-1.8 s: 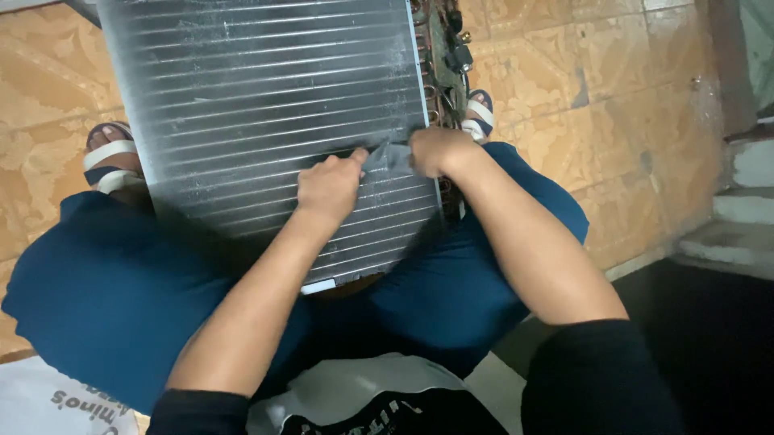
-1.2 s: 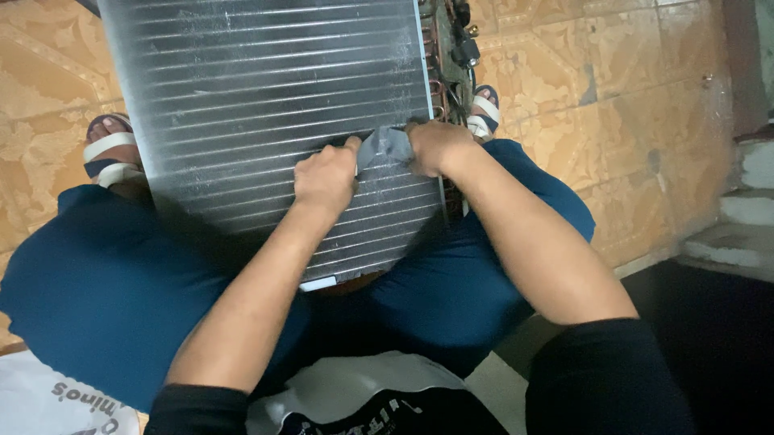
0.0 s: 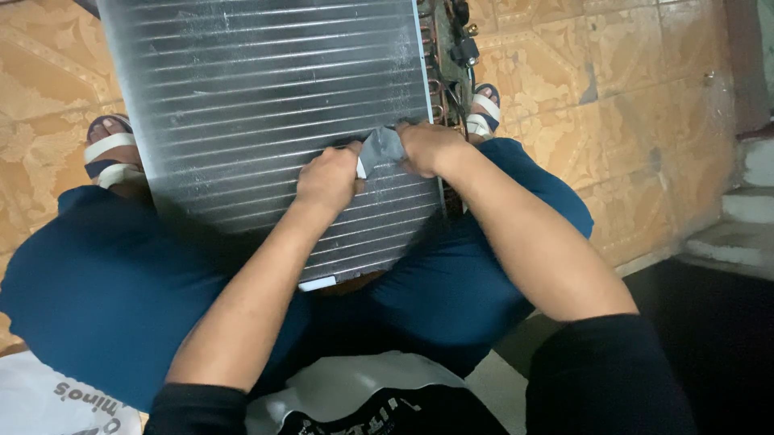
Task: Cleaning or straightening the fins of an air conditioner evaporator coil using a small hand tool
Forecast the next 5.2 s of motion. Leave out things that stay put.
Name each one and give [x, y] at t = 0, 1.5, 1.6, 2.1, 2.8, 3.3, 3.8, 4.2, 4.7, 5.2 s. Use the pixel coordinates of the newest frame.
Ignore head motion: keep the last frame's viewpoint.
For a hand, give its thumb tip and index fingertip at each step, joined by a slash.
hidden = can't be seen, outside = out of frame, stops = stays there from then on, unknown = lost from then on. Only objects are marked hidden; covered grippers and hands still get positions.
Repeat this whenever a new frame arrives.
curved gray fin scraper: [389, 143] [391, 142] [391, 142] [392, 143] [391, 145] [392, 138] [394, 148] [394, 154] stops
right hand: [407, 169]/[408, 139] [413, 166]/[409, 135] [411, 167]/[408, 135] [408, 168]/[409, 133] [409, 169]/[406, 138] [413, 165]/[406, 129] [421, 170]/[414, 148] [418, 174]/[404, 143] stops

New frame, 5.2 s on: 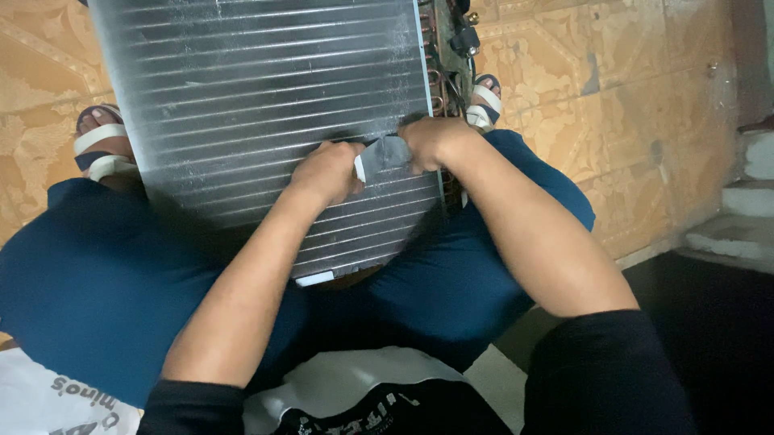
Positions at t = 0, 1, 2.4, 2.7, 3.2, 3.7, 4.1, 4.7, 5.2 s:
left hand: [356, 188]/[361, 159] [361, 196]/[364, 172] stops
right hand: [420, 174]/[408, 144] [423, 182]/[414, 162] [418, 184]/[421, 170] [420, 185]/[422, 171] [423, 189]/[423, 172] [419, 188]/[420, 172] [418, 184]/[422, 171] [417, 176]/[420, 163] [410, 181]/[415, 166]

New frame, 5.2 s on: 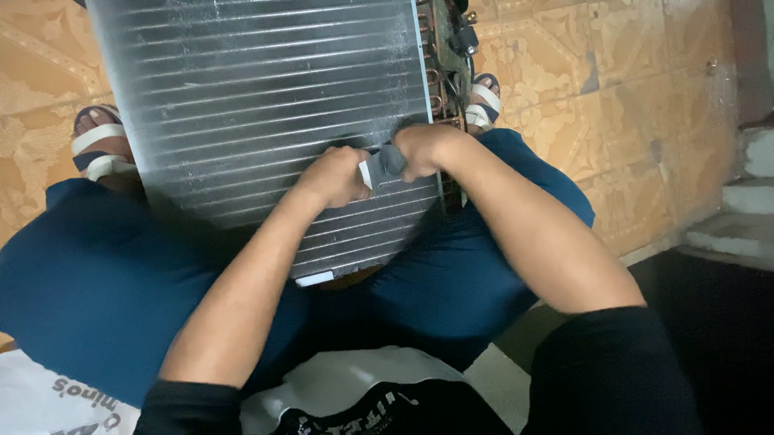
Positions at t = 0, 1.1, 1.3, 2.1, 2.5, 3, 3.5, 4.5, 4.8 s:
left hand: [365, 197]/[366, 173] [359, 189]/[364, 167] [359, 190]/[364, 169] [360, 190]/[362, 164] [361, 193]/[362, 171] [366, 193]/[367, 170] [369, 195]/[375, 171] [358, 188]/[362, 154] [358, 186]/[362, 156]

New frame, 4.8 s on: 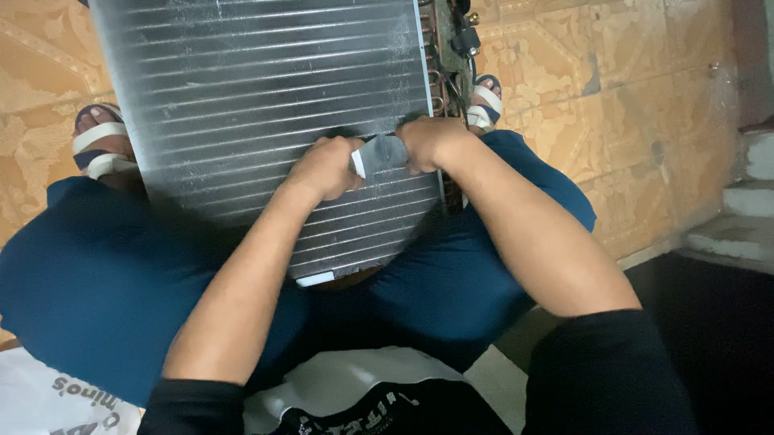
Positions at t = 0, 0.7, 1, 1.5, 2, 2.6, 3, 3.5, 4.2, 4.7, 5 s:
left hand: [358, 186]/[362, 155] [359, 185]/[362, 160] [358, 182]/[361, 159] [356, 180]/[360, 150] [357, 181]/[360, 152] [360, 182]/[361, 148] [358, 179]/[365, 150] [362, 178]/[365, 146] [356, 177]/[356, 139] [356, 180]/[355, 141] [359, 182]/[361, 144]

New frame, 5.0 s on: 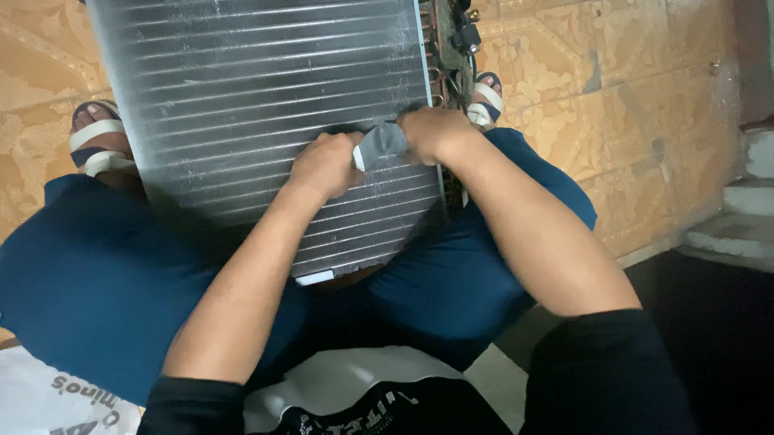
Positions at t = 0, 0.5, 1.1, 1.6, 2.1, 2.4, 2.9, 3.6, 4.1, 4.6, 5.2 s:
small gray fin scraper with white edge: [365, 152] [367, 153] [367, 153] [367, 154] [361, 144] [363, 146] [369, 140] [380, 137] [378, 147] [376, 149] [377, 142]
curved gray fin scraper: [392, 138] [392, 141] [391, 144] [390, 145] [390, 131] [391, 133] [396, 128] [409, 125] [411, 132] [408, 133] [419, 135]
left hand: [360, 179]/[362, 141] [359, 179]/[361, 142] [360, 178]/[361, 142] [363, 181]/[367, 148] [358, 171]/[358, 135] [359, 175]/[360, 140] [344, 155]/[349, 156] [362, 158]/[361, 161] [359, 160]/[357, 160] [359, 158]/[364, 156] [358, 151]/[365, 149]
right hand: [411, 158]/[419, 146] [414, 165]/[419, 150] [414, 166]/[419, 157] [406, 170]/[413, 155] [417, 149]/[421, 144] [415, 154]/[421, 149] [421, 156]/[431, 140] [434, 146]/[420, 114] [435, 153]/[423, 121] [430, 153]/[422, 119] [444, 155]/[430, 129]

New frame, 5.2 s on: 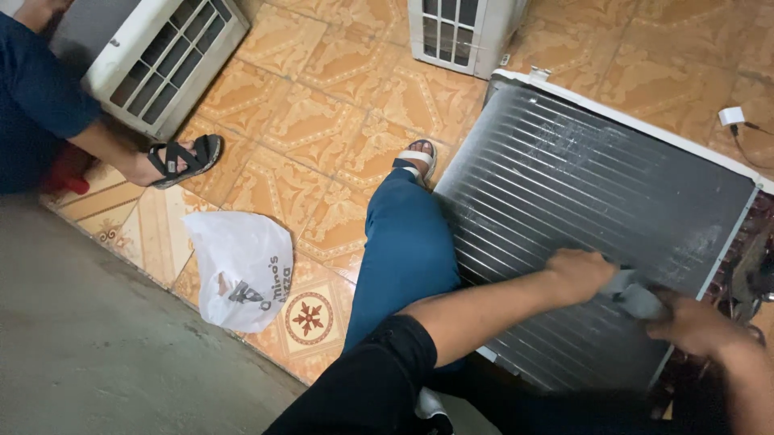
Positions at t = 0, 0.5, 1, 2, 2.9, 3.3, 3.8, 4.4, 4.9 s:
small gray fin scraper with white edge: [617, 282] [619, 256] [614, 254] [609, 253] [615, 258] stops

